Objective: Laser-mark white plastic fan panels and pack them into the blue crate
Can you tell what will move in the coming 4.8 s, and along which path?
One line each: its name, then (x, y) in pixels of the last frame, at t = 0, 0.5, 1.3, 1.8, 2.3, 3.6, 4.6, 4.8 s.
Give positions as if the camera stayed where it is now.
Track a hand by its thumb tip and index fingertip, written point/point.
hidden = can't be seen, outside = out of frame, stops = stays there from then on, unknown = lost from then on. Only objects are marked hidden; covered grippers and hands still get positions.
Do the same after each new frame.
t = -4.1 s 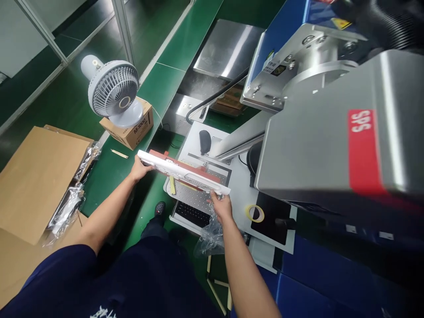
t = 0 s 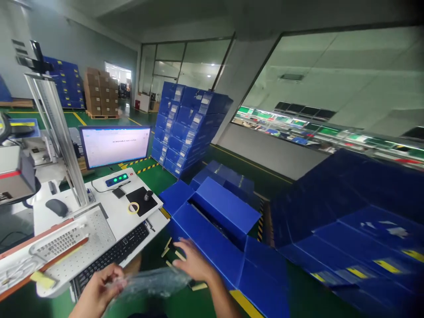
white plastic fan panel: (36, 257) (36, 257) (36, 257) (36, 257) (36, 257) (34, 255) (30, 259) (32, 269)
clear plastic bag: (154, 284) (145, 282) (153, 286) (143, 297) (133, 310) (98, 285) (95, 278) (95, 280)
left hand: (126, 277)/(121, 284) (135, 293)/(136, 276) (137, 280)/(130, 286) (123, 307)/(118, 308) outside outside outside outside
right hand: (176, 265)/(174, 245) (156, 256)/(153, 259) (160, 252)/(150, 234) (165, 268)/(162, 270) (148, 270)/(148, 273) (93, 233)/(102, 231) (93, 235)/(101, 236) (96, 243)/(104, 244)

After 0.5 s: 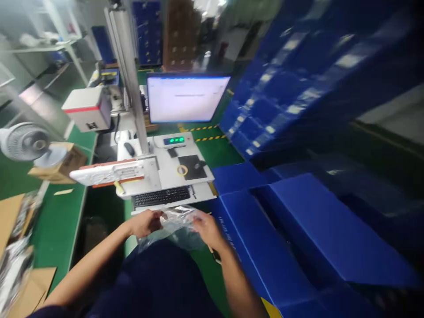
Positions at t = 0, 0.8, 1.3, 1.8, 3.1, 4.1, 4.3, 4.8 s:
white plastic fan panel: (114, 172) (114, 172) (114, 172) (114, 172) (116, 172) (114, 173) (114, 179) (130, 208)
clear plastic bag: (174, 228) (178, 235) (171, 235) (162, 237) (146, 208) (145, 203) (145, 205) (171, 222)
left hand: (164, 229)/(168, 219) (166, 222)/(161, 223) (155, 230)/(152, 229) (129, 239)/(132, 231) (99, 183)/(92, 181) (97, 184)/(90, 183) (95, 189)/(88, 189) (99, 238)/(105, 233)
right hand: (188, 217)/(185, 217) (193, 216)/(189, 197) (195, 229)/(192, 229) (180, 221)/(179, 223) (148, 175)/(154, 177) (148, 177)/(153, 180) (149, 183)/(154, 186) (180, 202)/(185, 202)

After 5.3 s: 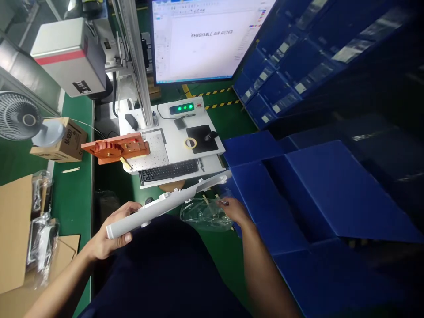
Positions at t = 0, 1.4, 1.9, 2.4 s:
white plastic fan panel: (169, 203) (177, 218) (122, 263) (45, 277)
clear plastic bag: (205, 214) (216, 215) (142, 242) (80, 245)
left hand: (132, 236)/(145, 214) (175, 226)/(174, 215) (125, 253)/(125, 253) (83, 276)/(91, 267)
right hand: (215, 202)/(219, 203) (172, 193)/(168, 188) (99, 288)/(93, 290) (84, 316)/outside

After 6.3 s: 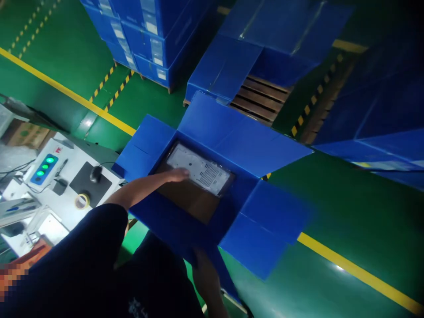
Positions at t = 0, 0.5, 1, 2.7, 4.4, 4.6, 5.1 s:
white plastic fan panel: (199, 170) (200, 174) (202, 179) outside outside outside outside
clear plastic bag: (201, 170) (200, 175) (199, 181) outside hidden outside outside
right hand: (193, 265)/(190, 246) (189, 278)/(192, 257) (189, 267)/(191, 250) outside unknown

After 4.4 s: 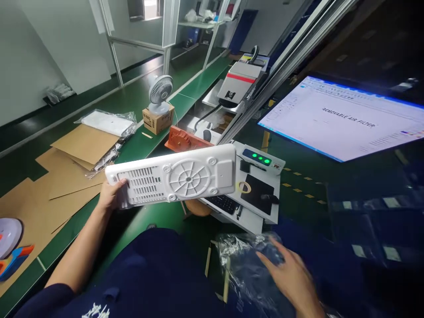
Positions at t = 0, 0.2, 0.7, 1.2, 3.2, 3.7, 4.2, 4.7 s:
white plastic fan panel: (172, 178) (216, 172) (309, 238) (243, 240) (193, 161) (196, 157) (195, 152) (195, 150)
clear plastic bag: hidden (257, 256) (223, 243) (329, 290) (203, 195) (202, 189) (199, 183) (197, 178)
left hand: (128, 179)/(125, 174) (158, 175)/(153, 172) (216, 199)/(203, 179) (247, 215)/(245, 182) (170, 149)/(165, 145) (173, 147)/(167, 142) (173, 145)/(167, 141) (174, 142)/(168, 138)

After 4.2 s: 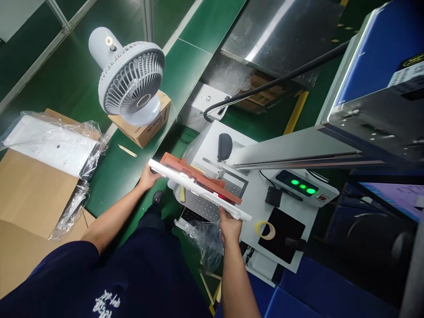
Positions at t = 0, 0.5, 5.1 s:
white plastic fan panel: (199, 190) (199, 187) (200, 201)
clear plastic bag: (204, 242) (200, 238) (233, 307)
left hand: (165, 175)/(155, 164) (166, 171)/(156, 161) (201, 293)/(214, 277)

